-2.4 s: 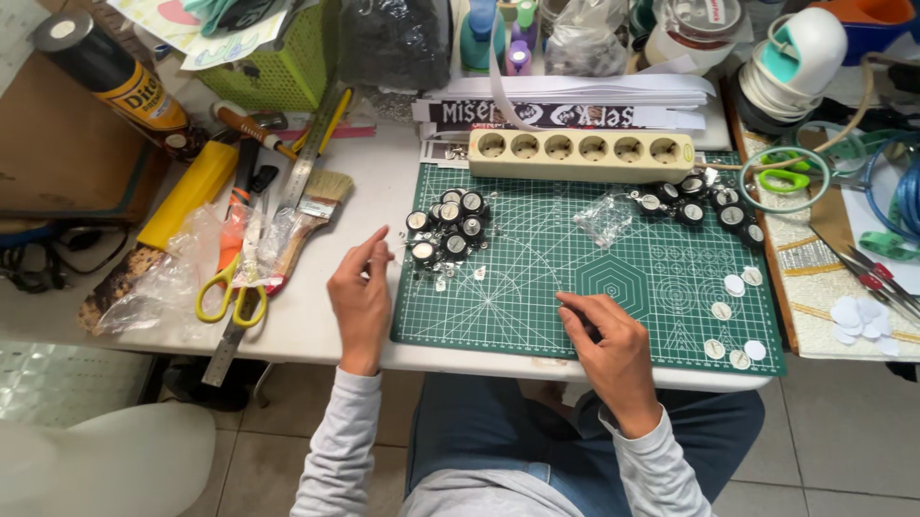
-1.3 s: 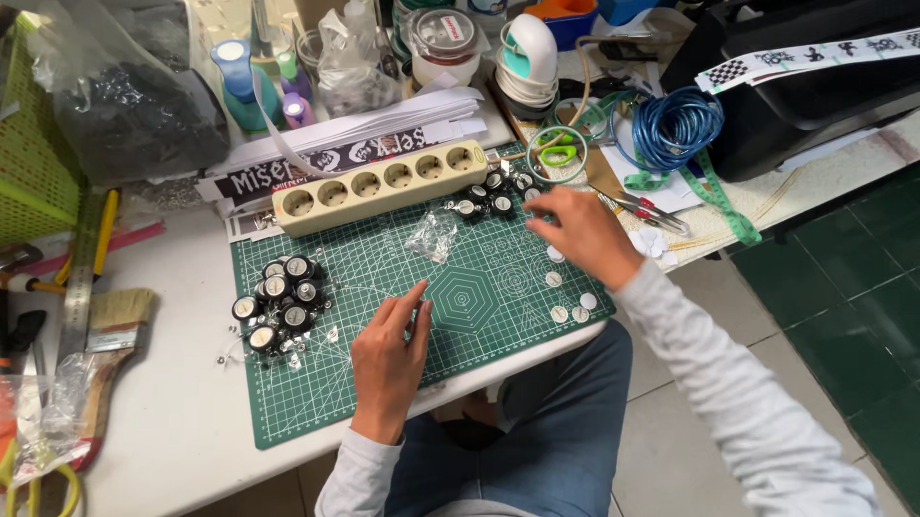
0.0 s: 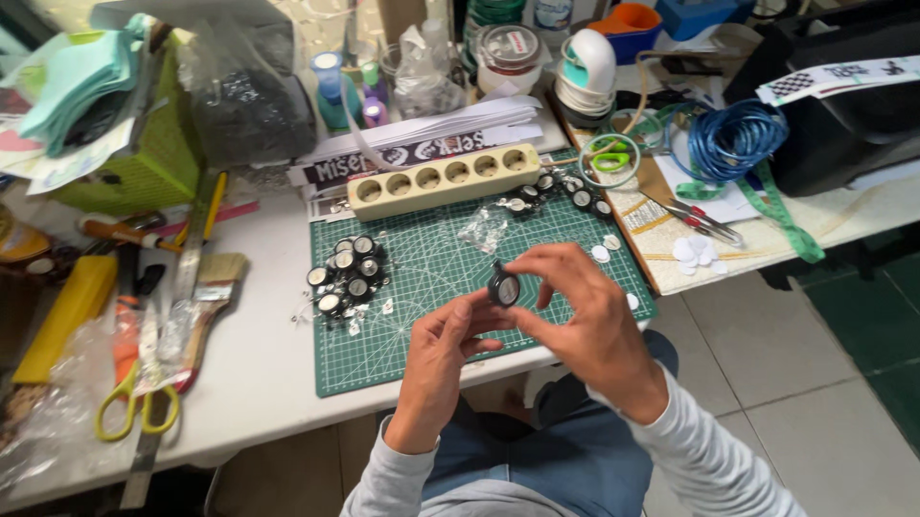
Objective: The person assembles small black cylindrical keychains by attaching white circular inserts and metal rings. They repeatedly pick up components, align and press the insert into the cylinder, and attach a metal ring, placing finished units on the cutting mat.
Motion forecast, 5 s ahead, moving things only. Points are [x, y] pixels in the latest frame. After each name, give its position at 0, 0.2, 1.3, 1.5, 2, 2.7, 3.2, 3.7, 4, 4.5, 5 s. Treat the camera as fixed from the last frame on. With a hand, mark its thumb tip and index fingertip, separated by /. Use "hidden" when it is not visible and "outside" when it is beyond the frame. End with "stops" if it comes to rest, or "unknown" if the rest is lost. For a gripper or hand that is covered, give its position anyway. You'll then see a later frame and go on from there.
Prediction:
black round badge reel keychain: [505, 289] [479, 304] [471, 306] [467, 308] [462, 311] [446, 323] [452, 327] [453, 329] [457, 332] [459, 336] [462, 337]
red-handled thread snips: [701, 220] [701, 220] [685, 211] [699, 207] [669, 221] [514, 344] [504, 340] [505, 342] [508, 345] stops
white circular printed insert: [507, 290] [482, 306] [473, 308] [468, 310] [463, 314] [448, 326] [453, 330] [455, 332] [458, 335] [460, 339] [464, 340]
left hand: [463, 304]/[492, 291] [454, 309]/[483, 290] [444, 314]/[469, 289] [438, 314]/[463, 288] [429, 317]/[455, 292] [408, 323]/[452, 308] [418, 324]/[461, 309] [423, 326]/[462, 311] [425, 325]/[466, 316] stops
right hand: [509, 315]/[511, 265] [486, 332]/[486, 283] [681, 224]/[692, 206] [685, 216]/[697, 202] [669, 244]/[683, 211] [487, 356]/[476, 309] [484, 348]/[476, 312] [485, 348]/[476, 315] [490, 348]/[479, 318] [492, 350]/[481, 318] [495, 348]/[485, 322]

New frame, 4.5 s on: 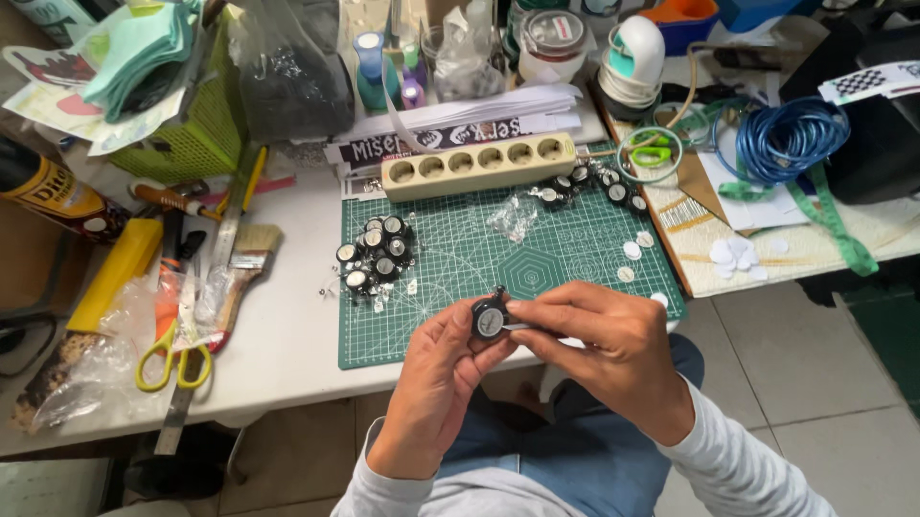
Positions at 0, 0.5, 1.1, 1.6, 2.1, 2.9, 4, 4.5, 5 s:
black round badge reel keychain: [487, 319] [491, 320] [495, 318] [495, 320] [498, 322] [500, 320] [503, 325] stops
white circular printed insert: [489, 322] [492, 323] [497, 321] [496, 324] [499, 326] [502, 323] [505, 329] stops
left hand: [459, 304]/[502, 299] [462, 305]/[503, 302] [465, 304]/[507, 301] [468, 307]/[509, 299] [474, 313]/[511, 295] [476, 313]/[510, 293] [482, 320]/[514, 300] stops
right hand: [524, 333]/[516, 301] [527, 332]/[519, 304] [527, 329]/[523, 301] [528, 329]/[524, 302] [528, 325]/[526, 297] [528, 322]/[527, 294] [531, 328]/[534, 302] stops

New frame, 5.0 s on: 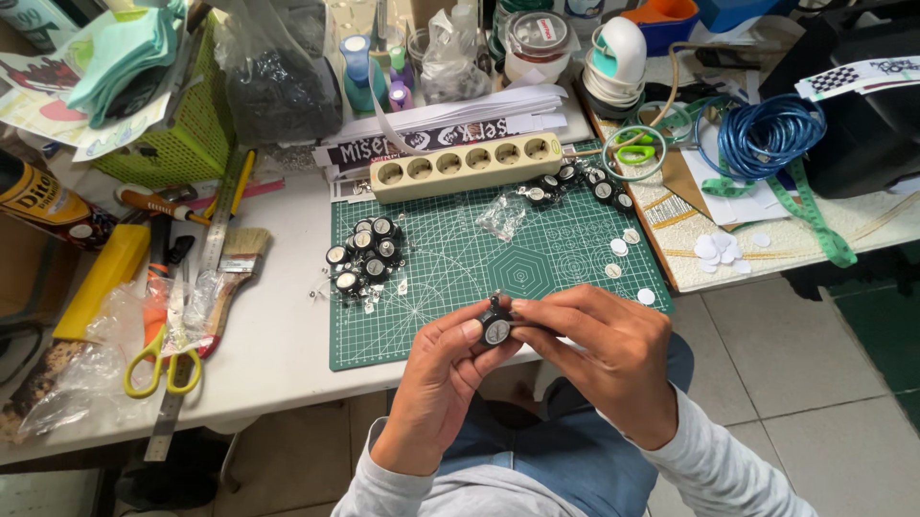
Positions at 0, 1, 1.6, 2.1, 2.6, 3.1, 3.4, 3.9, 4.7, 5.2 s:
red-handled thread snips: [546, 330] [549, 327] [549, 325] [552, 323] [556, 325] hidden hidden hidden [541, 334] [704, 252]
left hand: [474, 322]/[505, 301] [471, 317]/[498, 295] [474, 317]/[504, 295] [478, 318]/[505, 294] [480, 317]/[507, 295] [477, 314]/[509, 293] [482, 312]/[505, 299] [487, 314]/[503, 301] [490, 315]/[503, 294] [476, 309]/[491, 288]
right hand: [517, 329]/[521, 301] [530, 319]/[525, 294] [526, 323]/[522, 290] [529, 322]/[525, 290] [532, 323]/[529, 295] [535, 323]/[528, 301] [530, 327]/[519, 309] [524, 334]/[512, 316] [538, 343]/[511, 331] [582, 289]/[581, 276]

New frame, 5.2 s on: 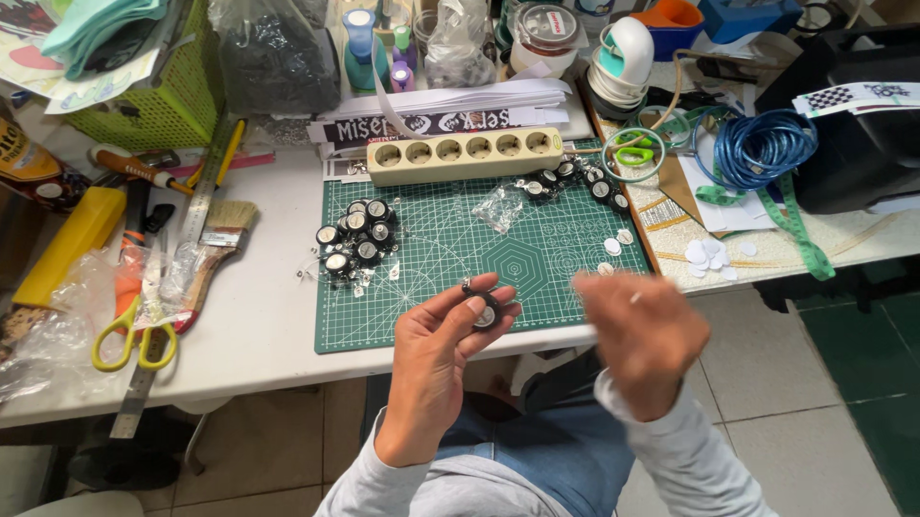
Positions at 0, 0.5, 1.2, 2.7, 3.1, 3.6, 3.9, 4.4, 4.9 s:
black round badge reel keychain: [484, 310] [487, 312] [492, 299] [481, 292] [483, 294] [480, 293] [482, 290] [479, 291] [474, 291]
red-handled thread snips: [691, 266] [786, 224] [743, 228] stops
white circular printed insert: [484, 316] [487, 316] [492, 304] hidden [482, 302] [482, 299] [483, 298] [480, 296] [475, 295]
left hand: [476, 301]/[492, 281] [483, 300]/[493, 282] [485, 290]/[500, 271] [483, 290]/[492, 265] [465, 285]/[490, 266] [469, 285]/[488, 261] [473, 284]/[487, 258] [465, 292]/[480, 264] [458, 292]/[475, 260]
right hand: [584, 287]/[585, 275] [760, 229]/[788, 199] [532, 304]/[530, 275] [499, 313]/[493, 291] [498, 315]/[493, 294] [499, 307]/[498, 289] [497, 303]/[497, 284] [495, 295]/[495, 285] [489, 295]/[489, 283]

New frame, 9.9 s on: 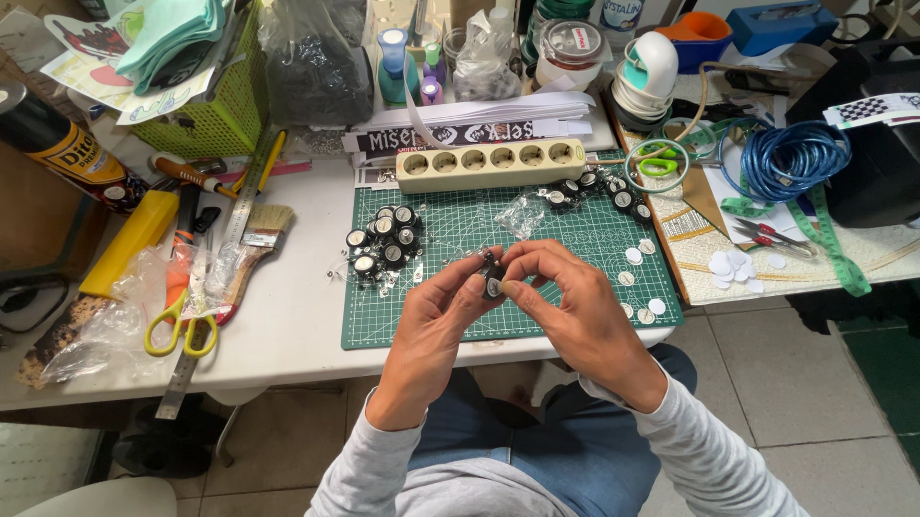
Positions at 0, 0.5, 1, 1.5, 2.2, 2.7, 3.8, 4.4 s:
black round badge reel keychain: [493, 281] [493, 281] [492, 281] [491, 281] [485, 278] [487, 275] [465, 290] [478, 281]
white circular printed insert: [493, 287] [493, 287] [492, 287] [491, 287] [486, 284] [487, 284] [533, 279] [529, 276]
left hand: [479, 278]/[500, 253] [479, 276]/[500, 253] [479, 278]/[499, 252] [477, 278]/[497, 252] [470, 276]/[491, 248] [470, 273]/[491, 245] [444, 252]/[478, 282] [495, 286]/[491, 276]
right hand: [508, 288]/[510, 287] [507, 288]/[509, 286] [507, 289]/[509, 288] [506, 289]/[508, 288] [502, 289]/[506, 284] [501, 288]/[506, 284] [552, 276]/[540, 278] [538, 280]/[539, 278]

